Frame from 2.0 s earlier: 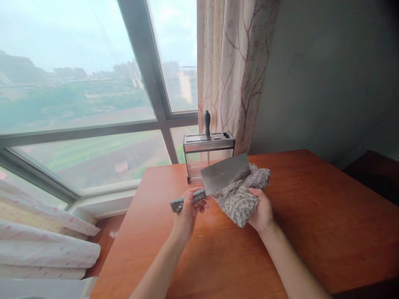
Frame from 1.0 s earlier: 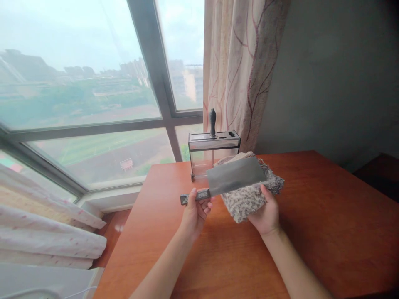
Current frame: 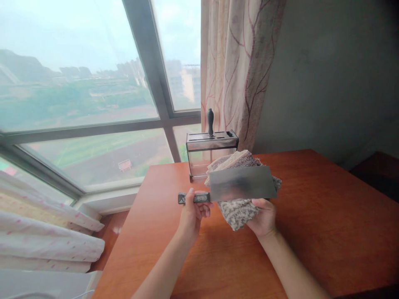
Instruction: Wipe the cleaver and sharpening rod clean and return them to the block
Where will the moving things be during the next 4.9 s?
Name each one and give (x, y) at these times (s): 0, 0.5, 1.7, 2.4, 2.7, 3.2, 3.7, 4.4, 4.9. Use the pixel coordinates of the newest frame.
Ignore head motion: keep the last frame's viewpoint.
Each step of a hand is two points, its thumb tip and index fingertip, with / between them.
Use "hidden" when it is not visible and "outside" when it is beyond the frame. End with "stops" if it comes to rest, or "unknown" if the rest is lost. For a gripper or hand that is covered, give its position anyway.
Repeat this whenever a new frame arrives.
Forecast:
steel cleaver with dark handle: (232, 185) (224, 181) (238, 187) (237, 191) (235, 189) (225, 184) (222, 181) (226, 182) (225, 180)
fluffy grey cleaning cloth: (240, 206) (251, 196) (225, 212) (222, 215) (222, 214) (230, 210) (249, 195) (238, 204) (268, 179)
left hand: (195, 189)/(206, 198) (191, 188)/(201, 197) (199, 192)/(207, 208) (199, 190)/(203, 205) (197, 189)/(202, 204) (192, 187)/(197, 197) (188, 186)/(195, 198) (193, 191)/(199, 201) (194, 187)/(206, 192)
right hand: (252, 201)/(249, 193) (258, 190)/(254, 178) (234, 204)/(226, 201) (228, 207)/(224, 196) (229, 204)/(225, 192) (236, 197)/(234, 184) (246, 192)/(243, 180) (243, 191)/(239, 182) (257, 183)/(261, 173)

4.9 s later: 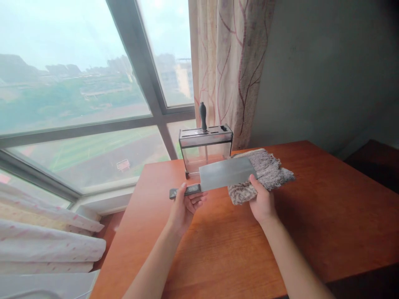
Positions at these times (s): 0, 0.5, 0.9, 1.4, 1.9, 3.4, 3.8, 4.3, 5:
steel cleaver with dark handle: (219, 175) (213, 175) (205, 174) (208, 176) (208, 163) (212, 171) (210, 170) (190, 201) (191, 201)
fluffy grey cleaning cloth: (262, 173) (243, 175) (228, 176) (235, 173) (215, 186) (237, 171) (228, 176) (220, 179) (225, 178)
left hand: (187, 184)/(200, 189) (189, 187)/(199, 185) (192, 189)/(201, 186) (191, 190)/(200, 184) (191, 190)/(197, 182) (192, 189)/(202, 183) (197, 191)/(202, 182) (207, 198)/(209, 191) (206, 196)/(211, 194)

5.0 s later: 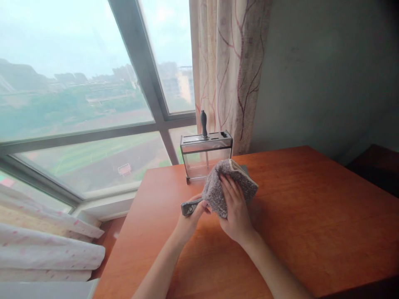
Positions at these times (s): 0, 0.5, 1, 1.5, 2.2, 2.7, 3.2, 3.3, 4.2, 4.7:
steel cleaver with dark handle: (192, 207) (219, 182) (219, 181) (193, 210) (212, 176) (221, 175) (222, 176) (221, 175) (228, 175) (228, 175)
fluffy grey cleaning cloth: (226, 184) (248, 178) (234, 186) (216, 195) (254, 187) (245, 201) (235, 211) (239, 210) (243, 198) (243, 202)
left hand: (207, 202)/(212, 200) (202, 200)/(206, 188) (204, 199)/(208, 191) (210, 207)/(211, 201) (195, 196)/(199, 186) (191, 197)/(200, 187) (191, 194)/(200, 186) (190, 192)/(199, 185) (200, 196)/(207, 189) (196, 195)/(206, 190)
right hand: (221, 206)/(219, 180) (242, 188)/(249, 169) unknown

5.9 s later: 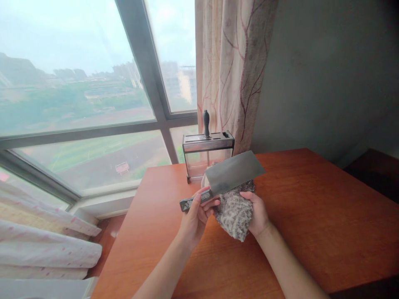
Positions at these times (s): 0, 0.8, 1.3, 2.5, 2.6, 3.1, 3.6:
steel cleaver with dark handle: (228, 175) (222, 172) (231, 176) (234, 181) (235, 180) (237, 178) (233, 177)
fluffy grey cleaning cloth: (233, 209) (243, 189) (241, 194) (258, 187) (257, 188) (240, 195) (246, 191)
left hand: (201, 194)/(208, 188) (194, 191)/(201, 185) (201, 197)/(209, 190) (204, 199)/(211, 194) (205, 200)/(212, 194) (214, 202)/(210, 186) (204, 197)/(210, 205)
right hand: (240, 192)/(230, 189) (250, 203)/(248, 183) (245, 198)/(244, 186) (267, 189)/(266, 179) (263, 189)/(262, 179) (243, 193)/(240, 185) (251, 191)/(253, 182)

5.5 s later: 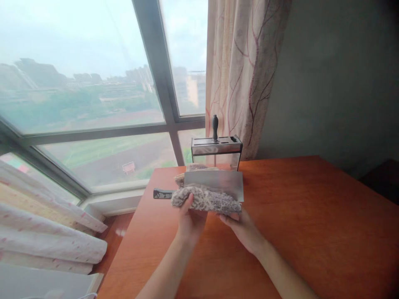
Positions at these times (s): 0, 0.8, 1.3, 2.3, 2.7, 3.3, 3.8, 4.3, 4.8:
steel cleaver with dark handle: (206, 182) (217, 194) (220, 191) (215, 193) (213, 195) (216, 189) (211, 196) (212, 206) (210, 208)
fluffy grey cleaning cloth: (204, 199) (206, 212) (207, 201) (175, 191) (176, 192) (199, 202) (170, 191) (174, 191) (178, 193)
left hand: (193, 193)/(195, 188) (196, 202)/(208, 189) (202, 184)/(213, 181) (155, 183)/(170, 169) (162, 185)/(179, 172) (180, 187)/(204, 179) (148, 186)/(162, 171) (168, 181)/(175, 172) (174, 182)/(180, 175)
right hand: (221, 215)/(219, 203) (235, 204)/(226, 200) (232, 205)/(225, 208) (236, 200)/(229, 203) (226, 210)/(223, 230) (231, 202)/(234, 214) (228, 210)/(228, 218) (225, 223)/(232, 237) (224, 226)/(232, 241)

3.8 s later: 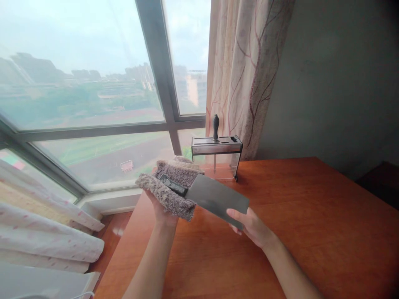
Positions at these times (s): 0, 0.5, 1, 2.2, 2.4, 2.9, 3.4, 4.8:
steel cleaver with dark handle: (211, 196) (212, 205) (210, 207) (210, 207) (215, 201) (226, 195) (227, 194) (217, 197)
fluffy grey cleaning cloth: (170, 190) (174, 190) (178, 192) (174, 188) (173, 187) (182, 187) stops
left hand: (148, 184)/(162, 170) (168, 179)/(175, 171) (174, 182)/(180, 174) (175, 183)/(174, 182) (176, 183)/(173, 179) (183, 186)/(181, 182) (179, 187)/(182, 182) (184, 182)/(187, 179)
right hand: (228, 210)/(228, 218) (225, 223)/(232, 236) (224, 226)/(232, 241) (226, 223)/(231, 236) (232, 213)/(236, 227) (247, 202)/(248, 212) (250, 195)/(255, 206) (233, 211)/(235, 221)

